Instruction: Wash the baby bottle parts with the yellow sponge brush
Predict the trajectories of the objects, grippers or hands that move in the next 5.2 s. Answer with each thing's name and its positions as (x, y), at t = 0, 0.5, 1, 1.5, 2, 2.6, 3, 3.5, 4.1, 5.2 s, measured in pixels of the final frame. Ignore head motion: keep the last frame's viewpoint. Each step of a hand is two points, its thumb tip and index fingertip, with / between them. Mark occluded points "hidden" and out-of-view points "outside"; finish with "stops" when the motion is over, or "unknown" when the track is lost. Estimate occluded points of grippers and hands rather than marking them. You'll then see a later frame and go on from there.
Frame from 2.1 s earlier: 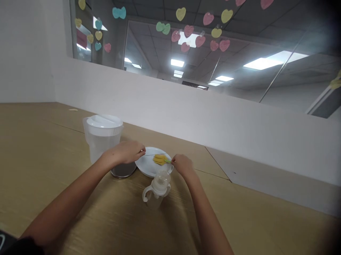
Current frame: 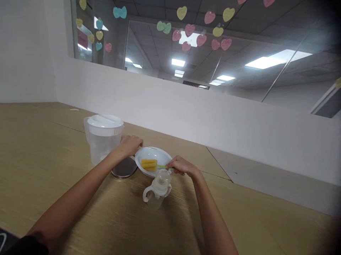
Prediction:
yellow sponge brush with green handle: (158, 166) (165, 155) (168, 153) (156, 148) (151, 160) (154, 158) (153, 161) (177, 165) (175, 178) (179, 180)
clear dome bottle cap: (164, 176) (164, 176) (164, 176) (164, 176) (164, 177) (163, 177) (165, 177) (165, 177) (165, 177) (168, 168)
right hand: (167, 166)/(167, 171) (173, 158)/(171, 163) (175, 155)/(175, 163) (155, 165)/(164, 165) (156, 177)/(168, 175) (164, 182)/(160, 173) (164, 168)/(160, 162) (178, 168)/(180, 169) (172, 174)/(176, 176) (173, 174)/(165, 161)

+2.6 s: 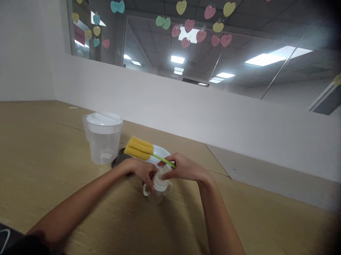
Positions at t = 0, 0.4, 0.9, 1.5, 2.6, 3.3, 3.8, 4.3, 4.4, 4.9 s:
yellow sponge brush with green handle: (153, 155) (152, 158) (176, 162) (175, 175) (180, 177) stops
clear dome bottle cap: (163, 174) (164, 174) (164, 174) (164, 174) (168, 165) (161, 168) hidden hidden hidden (156, 164)
white bottle collar with nipple: (161, 181) (161, 181) (161, 181) (161, 181) (161, 181) (161, 181) (161, 181) (174, 158) (175, 155) (189, 144)
clear bottle straw with disc: hidden hidden hidden hidden hidden hidden hidden hidden (159, 174) (153, 150)
left hand: (153, 194)/(155, 186) (153, 194)/(154, 187) (152, 196)/(153, 189) (152, 196)/(153, 188) (153, 195)/(157, 186) (153, 195)/(155, 186) (152, 195)/(153, 185) (158, 188)/(161, 173) (164, 175)/(166, 165) (151, 153)/(149, 156)
right hand: (163, 178)/(160, 170) (164, 164)/(160, 159) (178, 165)/(179, 166) (172, 170)/(176, 173) (172, 170)/(165, 158) (162, 162)/(160, 162) (167, 171)/(161, 174) (183, 152)/(176, 151) (185, 149)/(178, 147) (202, 140)/(197, 137)

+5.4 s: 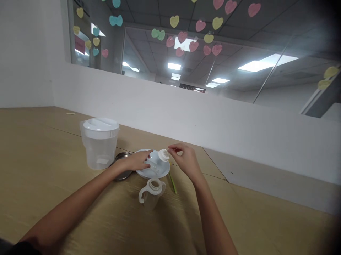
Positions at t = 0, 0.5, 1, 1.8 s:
left hand: (151, 166)/(155, 153) (159, 157)/(164, 145) (163, 160)/(168, 146) (148, 171)/(142, 170)
right hand: (170, 149)/(168, 148) (163, 153)/(160, 148) (167, 151)/(167, 148) (162, 169)/(160, 169)

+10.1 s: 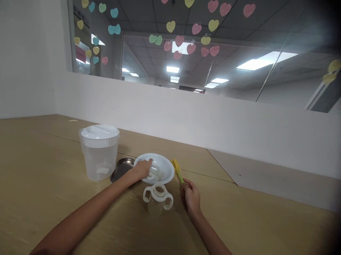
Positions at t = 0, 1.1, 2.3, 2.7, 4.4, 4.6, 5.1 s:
yellow sponge brush with green handle: (179, 176) (193, 159) (170, 166) (172, 166) (181, 162) stops
clear bottle straw with disc: (158, 175) (155, 152) (157, 150) (158, 156) hidden hidden hidden
left hand: (146, 170)/(151, 162) (156, 147)/(152, 156) (160, 149)/(159, 148) (161, 155)/(163, 158) (134, 162)/(133, 164) (146, 162)/(149, 159) (150, 173)/(152, 167)
right hand: (185, 182)/(182, 179) (194, 179)/(196, 169) (174, 184)/(171, 177) (176, 182)/(173, 176) (183, 178)/(180, 172) stops

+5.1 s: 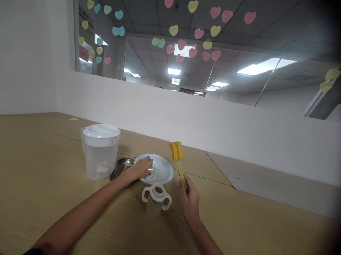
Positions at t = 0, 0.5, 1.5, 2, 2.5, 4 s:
clear dome bottle cap: (153, 170) (150, 157) (153, 142) (130, 154) (130, 170) (131, 170)
left hand: (149, 173)/(151, 167) (151, 157)/(154, 152) (155, 147)/(156, 135) (130, 155)/(133, 149) (131, 173)/(135, 170) (122, 179)/(127, 173)

